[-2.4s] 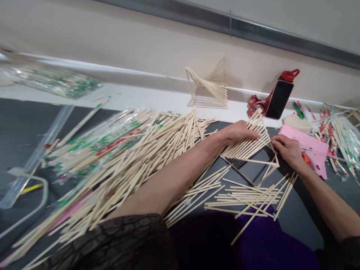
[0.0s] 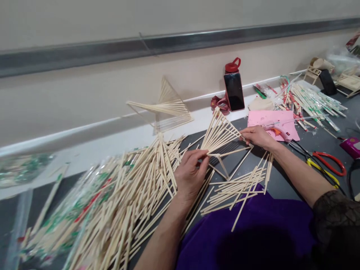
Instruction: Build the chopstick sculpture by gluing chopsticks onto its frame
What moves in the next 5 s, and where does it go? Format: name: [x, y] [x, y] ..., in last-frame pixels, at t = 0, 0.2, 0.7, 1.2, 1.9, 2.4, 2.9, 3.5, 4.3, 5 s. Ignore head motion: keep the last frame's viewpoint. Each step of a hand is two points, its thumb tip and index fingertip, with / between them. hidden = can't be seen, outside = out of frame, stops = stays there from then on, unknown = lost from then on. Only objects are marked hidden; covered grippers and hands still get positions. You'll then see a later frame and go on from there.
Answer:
left hand: [136, 157]/[137, 154] [135, 157]/[137, 153] [135, 152]/[136, 147] [135, 152]/[136, 148] stops
right hand: [171, 139]/[165, 140] [172, 140]/[167, 141] [174, 144]/[172, 147] [173, 144]/[171, 147] [172, 146]/[172, 148] [171, 145]/[173, 149] stops

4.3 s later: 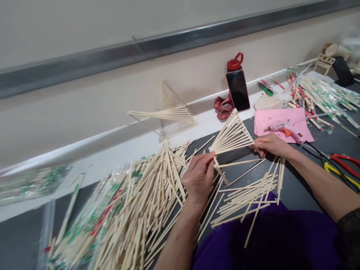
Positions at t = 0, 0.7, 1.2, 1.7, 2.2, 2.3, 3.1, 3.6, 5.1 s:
twisted chopstick sculpture: [234, 143] [237, 145] [238, 143] [238, 143] [240, 145] [240, 145] [239, 145] [239, 145] [219, 121]

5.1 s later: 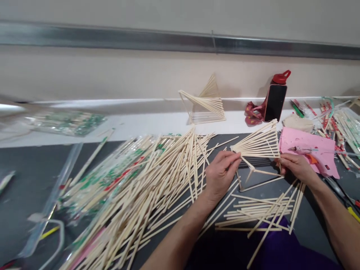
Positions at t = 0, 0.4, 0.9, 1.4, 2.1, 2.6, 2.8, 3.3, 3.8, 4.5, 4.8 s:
twisted chopstick sculpture: [260, 151] [270, 152] [277, 144] [295, 146] [291, 169] [284, 177] [281, 178] [280, 180] [280, 180] [280, 174] [286, 173]
left hand: [166, 160]/[169, 156] [167, 159]/[171, 157] [167, 165]/[167, 170] [166, 167]/[172, 166] [167, 164]/[170, 163] [168, 163]/[170, 158] [167, 162]/[169, 157] [168, 162]/[168, 157] [168, 162]/[168, 157] [165, 168]/[169, 164] [171, 175]/[178, 171]
right hand: [203, 160]/[203, 167] [203, 160]/[204, 167] [205, 159]/[204, 164] [214, 158]/[209, 161] [207, 160]/[206, 166] [205, 160]/[204, 165] [206, 161]/[202, 163] [212, 161]/[208, 161] [206, 159]/[202, 161] [209, 160]/[205, 161] [214, 156]/[210, 158]

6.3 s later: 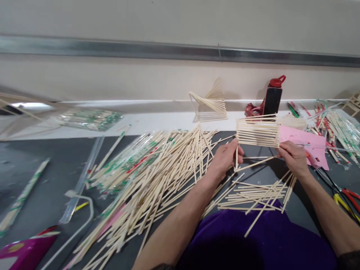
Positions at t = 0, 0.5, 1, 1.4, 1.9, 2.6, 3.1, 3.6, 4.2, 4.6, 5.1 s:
twisted chopstick sculpture: [257, 139] [257, 140] [260, 146] [260, 148] [261, 150] [263, 155] [266, 158] [258, 163] stops
left hand: [169, 139]/[171, 156] [165, 142]/[167, 157] [167, 142]/[166, 156] [169, 141]/[167, 156] [168, 143]/[169, 156] [171, 141]/[168, 152] [175, 128]/[174, 140] unknown
right hand: [205, 150]/[201, 150] [204, 151]/[200, 151] [203, 151]/[199, 150] [203, 151]/[201, 156] [203, 150]/[201, 157] [202, 150]/[201, 156] [201, 148]/[198, 154] [199, 150]/[197, 156] [199, 151]/[197, 155] [200, 149]/[198, 157] [199, 149]/[199, 158]

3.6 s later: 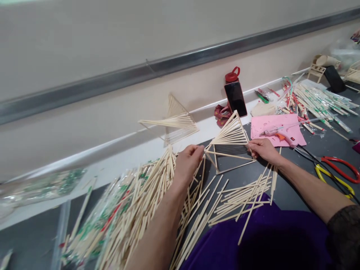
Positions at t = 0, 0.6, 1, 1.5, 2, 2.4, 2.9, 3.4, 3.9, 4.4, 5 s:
twisted chopstick sculpture: [231, 140] [229, 140] [229, 140] [229, 140] [233, 139] [236, 142] [239, 142] [236, 137] [229, 134] stops
pink hot glue gun: [280, 133] [280, 133] [280, 133] [280, 133] [280, 133] [280, 133] [313, 141] [296, 129] [265, 139] [262, 138] [265, 138]
right hand: [174, 147]/[176, 152] [175, 147]/[176, 152] [175, 146]/[177, 153] [176, 146]/[178, 154] [176, 147]/[178, 153] [209, 131]/[208, 134] [211, 137]/[215, 140] [212, 137]/[208, 134] [200, 148]/[200, 148] [199, 148]/[199, 151] [199, 149]/[202, 153]

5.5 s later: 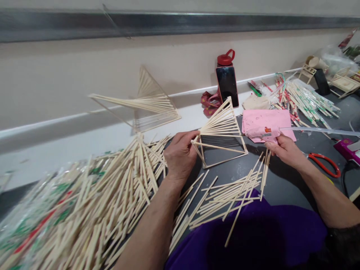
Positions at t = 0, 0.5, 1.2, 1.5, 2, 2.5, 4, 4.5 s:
pink hot glue gun: [268, 135] [269, 134] [289, 130] [286, 131] [276, 129] stops
right hand: [193, 146]/[198, 152] [193, 145]/[198, 151] [198, 127]/[202, 135] [194, 130]/[196, 133] [170, 140]/[166, 142] [167, 138]/[168, 144] stops

